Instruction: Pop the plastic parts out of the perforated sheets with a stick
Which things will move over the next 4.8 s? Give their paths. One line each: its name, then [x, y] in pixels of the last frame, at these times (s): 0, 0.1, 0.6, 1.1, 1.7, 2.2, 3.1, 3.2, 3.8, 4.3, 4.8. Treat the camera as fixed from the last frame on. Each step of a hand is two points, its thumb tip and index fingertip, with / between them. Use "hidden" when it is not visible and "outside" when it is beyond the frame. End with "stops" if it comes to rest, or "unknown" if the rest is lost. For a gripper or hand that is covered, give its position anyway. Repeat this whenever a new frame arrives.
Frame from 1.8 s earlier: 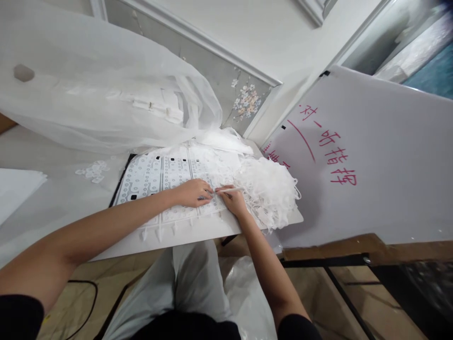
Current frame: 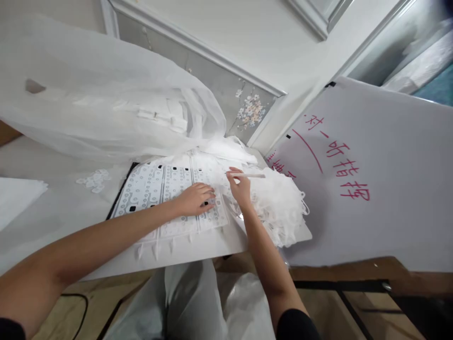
white pen-like stick: [247, 175] [235, 171] [227, 172] [222, 175] [213, 188] [211, 187] [226, 171] [226, 171] [213, 190] [211, 185] [219, 176]
left hand: [213, 208]/[216, 198] [213, 205]/[215, 191] [211, 205]/[215, 189] [212, 206]/[216, 189] [213, 205]/[214, 191] stops
right hand: [229, 176]/[227, 175] [219, 177]/[218, 178] [216, 182]/[213, 182] [214, 184]/[212, 185] [215, 187]/[210, 186] [214, 186]/[209, 184] [215, 181]/[214, 183] [215, 181]/[214, 183] [214, 187]/[209, 185] [214, 185]/[209, 182] [217, 180]/[214, 181]

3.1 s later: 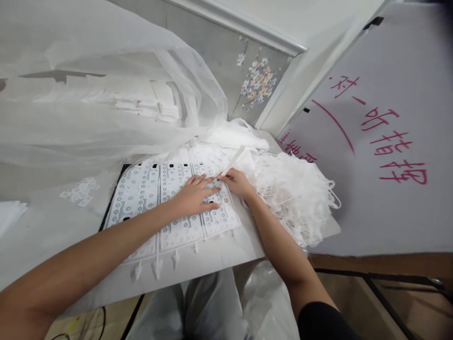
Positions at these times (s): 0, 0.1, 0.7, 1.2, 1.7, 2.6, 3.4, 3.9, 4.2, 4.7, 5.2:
white pen-like stick: [232, 162] [232, 162] [219, 186] [216, 180] [224, 170] [227, 196] [269, 188] [188, 175] [184, 177] [180, 189] [178, 195]
white perforated plastic sheet: [172, 207] [172, 207] [172, 207] [172, 207] [172, 207] [172, 207] [205, 214] stops
left hand: [220, 207]/[221, 190] [220, 207]/[221, 190] [220, 207]/[220, 189] [220, 206]/[222, 190] [220, 208]/[222, 190] [218, 211]/[217, 192] [191, 245]/[200, 223] [162, 207]/[156, 202] [160, 200]/[158, 189] [159, 208]/[163, 185] [157, 209]/[163, 184]
right hand: [220, 176]/[219, 177] [220, 176]/[220, 177] [220, 183]/[214, 181] [220, 181]/[213, 178] [222, 174]/[220, 175] [220, 187]/[225, 185] [263, 180]/[269, 181] [169, 169]/[171, 181] [167, 180]/[168, 183] [159, 198]/[161, 200] [157, 202]/[156, 205]

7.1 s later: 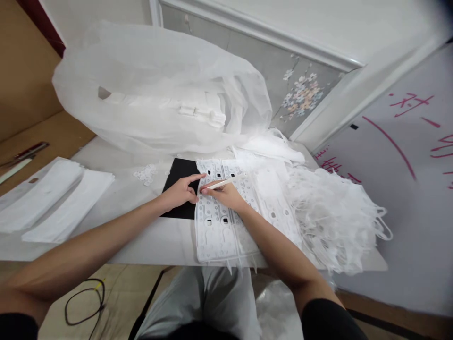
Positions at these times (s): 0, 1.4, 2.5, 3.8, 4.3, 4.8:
white pen-like stick: [219, 184] [253, 172] [233, 184] [230, 200] [226, 187] [223, 206]
left hand: [198, 200]/[205, 175] [198, 200]/[211, 176] [209, 205]/[209, 194] [206, 201]/[204, 193] [201, 204]/[203, 196] [200, 203]/[205, 196]
right hand: [205, 191]/[202, 189] [241, 164]/[236, 162] [215, 192]/[214, 194] [215, 194]/[209, 194] [214, 189]/[211, 191] [216, 198]/[209, 197]

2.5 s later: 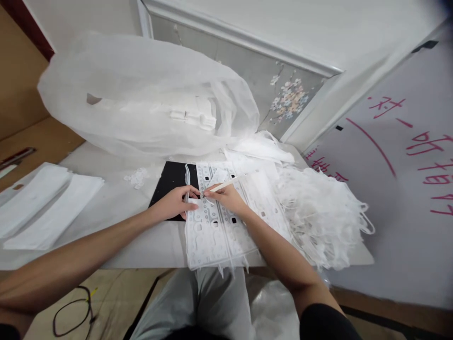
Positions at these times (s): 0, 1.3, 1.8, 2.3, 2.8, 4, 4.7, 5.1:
white pen-like stick: [223, 185] [220, 200] [217, 187] [214, 207] [281, 165] [268, 181] [240, 180] [234, 179]
white perforated plastic sheet: [230, 213] [230, 211] [230, 210] [229, 209] [223, 214] [216, 213] stops
white plastic panel with square hole: hidden hidden hidden hidden hidden [218, 192] [195, 185] [194, 187]
left hand: [200, 206]/[201, 196] [196, 203]/[195, 194] [192, 206]/[194, 198] [191, 205]/[196, 198] [187, 204]/[190, 204] [203, 194]/[201, 200] [190, 189]/[186, 184] [191, 187]/[186, 187]
right hand: [206, 193]/[205, 195] [206, 195]/[200, 195] [205, 191]/[202, 193] [207, 199]/[201, 198] [269, 161]/[264, 159] [239, 175]/[236, 172] [220, 188]/[218, 187] [216, 187]/[213, 187]

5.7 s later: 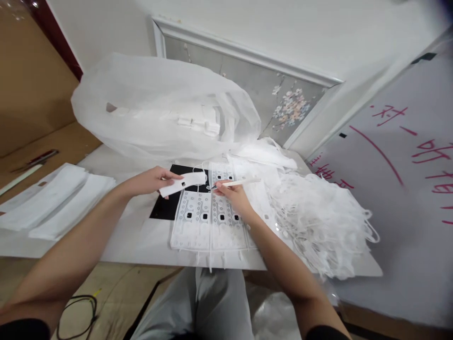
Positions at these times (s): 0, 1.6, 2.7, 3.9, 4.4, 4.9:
white pen-like stick: [236, 182] hidden [232, 184] [330, 182] [332, 182] [240, 180]
white plastic panel with square hole: [183, 183] [170, 184] stops
left hand: [176, 184]/[184, 179] [235, 189]/[236, 182] [211, 197]/[206, 196] [206, 194]/[203, 193] [212, 193]/[215, 180] [213, 193]/[215, 179]

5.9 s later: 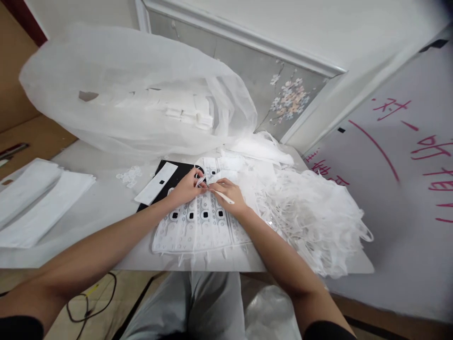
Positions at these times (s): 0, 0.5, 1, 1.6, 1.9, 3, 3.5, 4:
white pen-like stick: [222, 195] [344, 180] [301, 176] [262, 172] [246, 177] [239, 184] [240, 184] [246, 176]
white plastic panel with square hole: hidden hidden hidden [215, 183] [210, 196] [155, 181] [154, 182] [165, 171]
left hand: [207, 190]/[203, 177] [203, 190]/[204, 181] [213, 192]/[204, 160] [208, 188]/[202, 183] [202, 202]/[185, 198] [168, 168]/[168, 165] [167, 171]/[162, 173] [179, 171]/[171, 166]
right hand: [213, 190]/[208, 190] [319, 166]/[317, 163] [267, 167]/[267, 170] [245, 175]/[244, 176] [231, 192]/[230, 191] [232, 189]/[231, 190] [232, 190]/[230, 191] [231, 184]/[231, 186]

